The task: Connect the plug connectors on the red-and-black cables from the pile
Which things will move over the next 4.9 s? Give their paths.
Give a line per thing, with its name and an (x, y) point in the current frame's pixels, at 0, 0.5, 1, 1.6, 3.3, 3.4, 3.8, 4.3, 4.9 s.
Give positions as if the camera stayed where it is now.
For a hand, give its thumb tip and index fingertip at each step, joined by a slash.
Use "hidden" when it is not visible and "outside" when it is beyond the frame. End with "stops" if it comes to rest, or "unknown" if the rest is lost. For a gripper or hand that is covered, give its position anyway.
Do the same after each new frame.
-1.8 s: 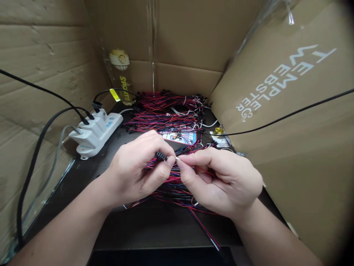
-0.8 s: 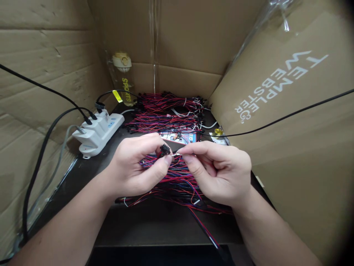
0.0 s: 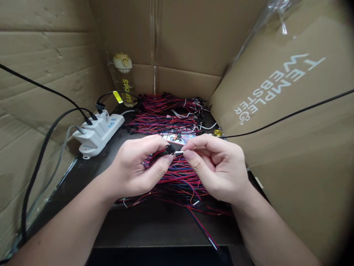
red-and-black cable harness with plug connectors: (178, 153) (174, 153) (178, 153) (178, 155) (192, 33) (179, 83) (168, 119) (163, 112) (164, 125)
left hand: (170, 157)/(169, 165) (173, 157)/(172, 152) (176, 156)/(178, 156) (174, 160)/(176, 156) (146, 127)/(143, 138) (137, 122)/(133, 131) (128, 128)/(131, 125) (126, 126)/(130, 127) (129, 126)/(131, 122)
right hand: (184, 153)/(182, 155) (179, 155)/(174, 155) (181, 155)/(181, 164) (183, 153)/(184, 164) unknown

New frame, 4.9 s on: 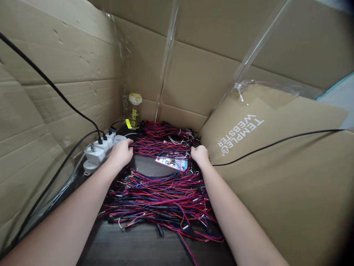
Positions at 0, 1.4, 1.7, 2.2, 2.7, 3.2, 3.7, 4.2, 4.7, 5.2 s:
red-and-black cable harness with black sleeved lead: hidden hidden hidden hidden hidden (158, 183) (152, 185) (152, 169) (156, 152) (154, 137)
left hand: (133, 148)/(135, 144) (146, 156)/(140, 144) (145, 155)/(136, 140) (138, 148)/(134, 136) (144, 153)/(147, 149) (141, 184)/(151, 184) (139, 188)/(130, 187) (134, 153)/(135, 154) (136, 137)/(136, 135) (124, 125)/(121, 125)
right hand: (191, 147)/(194, 148) (172, 152)/(174, 142) (175, 145)/(179, 134) (182, 159)/(185, 141) (174, 171)/(170, 167) (161, 191)/(164, 192) (164, 183)/(167, 185) (165, 193)/(170, 194) (175, 170)/(174, 173) (175, 163)/(174, 166)

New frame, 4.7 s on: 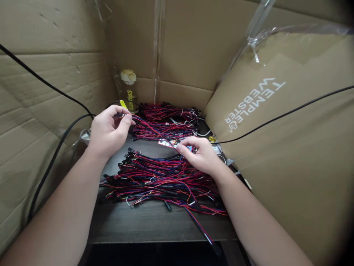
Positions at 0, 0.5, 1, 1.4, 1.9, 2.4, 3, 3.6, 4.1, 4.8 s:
red-and-black cable harness with black sleeved lead: (155, 132) (150, 115) (148, 111) (151, 102) (156, 121) (156, 145) (158, 140) (158, 146) stops
left hand: (130, 117)/(130, 115) (112, 102)/(108, 102) (104, 100)/(101, 100) (103, 102)/(100, 100) (115, 113)/(113, 114) (113, 116)/(111, 117) (108, 116)/(108, 115) (111, 116)/(110, 117) (109, 119)/(106, 116) (121, 119)/(119, 118)
right hand: (176, 149)/(177, 152) (177, 142)/(176, 146) (172, 147)/(174, 141) (174, 141)/(172, 139) (185, 161)/(182, 168) (186, 172)/(176, 166) (185, 186)/(185, 184) (183, 185)/(177, 176) (183, 182)/(184, 180) (178, 173)/(176, 161)

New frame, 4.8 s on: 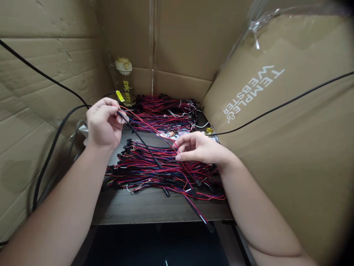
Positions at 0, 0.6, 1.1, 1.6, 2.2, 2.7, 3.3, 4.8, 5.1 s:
red-and-black cable harness with black sleeved lead: (158, 134) (161, 140) (163, 150) (162, 149) (164, 146) (164, 145) (167, 145) (169, 150) (170, 150)
left hand: (119, 109)/(117, 108) (142, 125)/(142, 126) (139, 134)/(145, 136) (133, 130)/(146, 136) (131, 127)/(144, 135) (147, 131)/(151, 134) (160, 141)/(162, 148) (165, 151)/(158, 154) (167, 153)/(160, 154)
right hand: (175, 161)/(173, 150) (171, 155)/(167, 149) (176, 162)/(169, 154) (170, 160)/(167, 154) (174, 155)/(181, 160) (171, 148)/(173, 152) (169, 145)/(168, 150) (169, 151)/(172, 157) (170, 151)/(174, 157)

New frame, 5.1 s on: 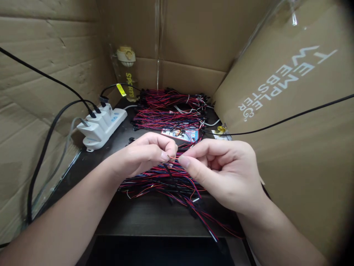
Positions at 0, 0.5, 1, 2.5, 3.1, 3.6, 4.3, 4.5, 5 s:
red-and-black cable harness with black sleeved lead: (175, 158) (178, 158) (178, 154) (170, 154) (174, 152) (180, 149) (178, 148) (181, 146) (184, 149)
left hand: (171, 161)/(163, 162) (176, 166)/(169, 160) (173, 155)/(173, 157) (168, 149)/(167, 160) (170, 150)/(168, 162) (177, 150)/(180, 156) (176, 156)/(177, 147) (177, 151)/(174, 150) (180, 154)/(181, 158)
right hand: (175, 160)/(181, 167) (180, 156)/(186, 166) (177, 155)/(183, 161) (175, 161)/(175, 165) (181, 151)/(179, 153) (184, 146)/(184, 151) (185, 146)/(186, 151) (186, 144)/(188, 152) (185, 146)/(188, 155)

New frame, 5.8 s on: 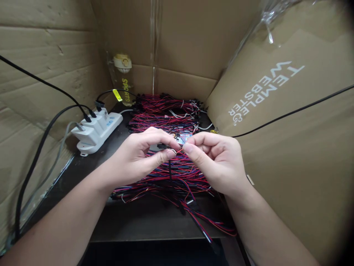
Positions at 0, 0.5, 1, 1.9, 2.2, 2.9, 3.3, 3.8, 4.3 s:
red-and-black cable harness with black sleeved lead: (180, 150) (179, 152) (177, 152) (171, 151) (173, 150) (173, 149) (172, 151) (167, 148) (169, 149)
left hand: (175, 153)/(179, 150) (177, 153)/(174, 159) (174, 154)/(172, 158) (173, 141)/(169, 158) (172, 142)/(164, 158) (173, 150)/(167, 159) (170, 156)/(168, 161) (163, 147)/(165, 153) (177, 146)/(175, 148)
right hand: (181, 147)/(184, 153) (179, 148)/(182, 154) (181, 151)/(180, 155) (174, 160)/(171, 165) (177, 156)/(177, 164) (178, 150)/(179, 153) (178, 151)/(177, 153) (169, 153)/(170, 157) (173, 160)/(167, 157)

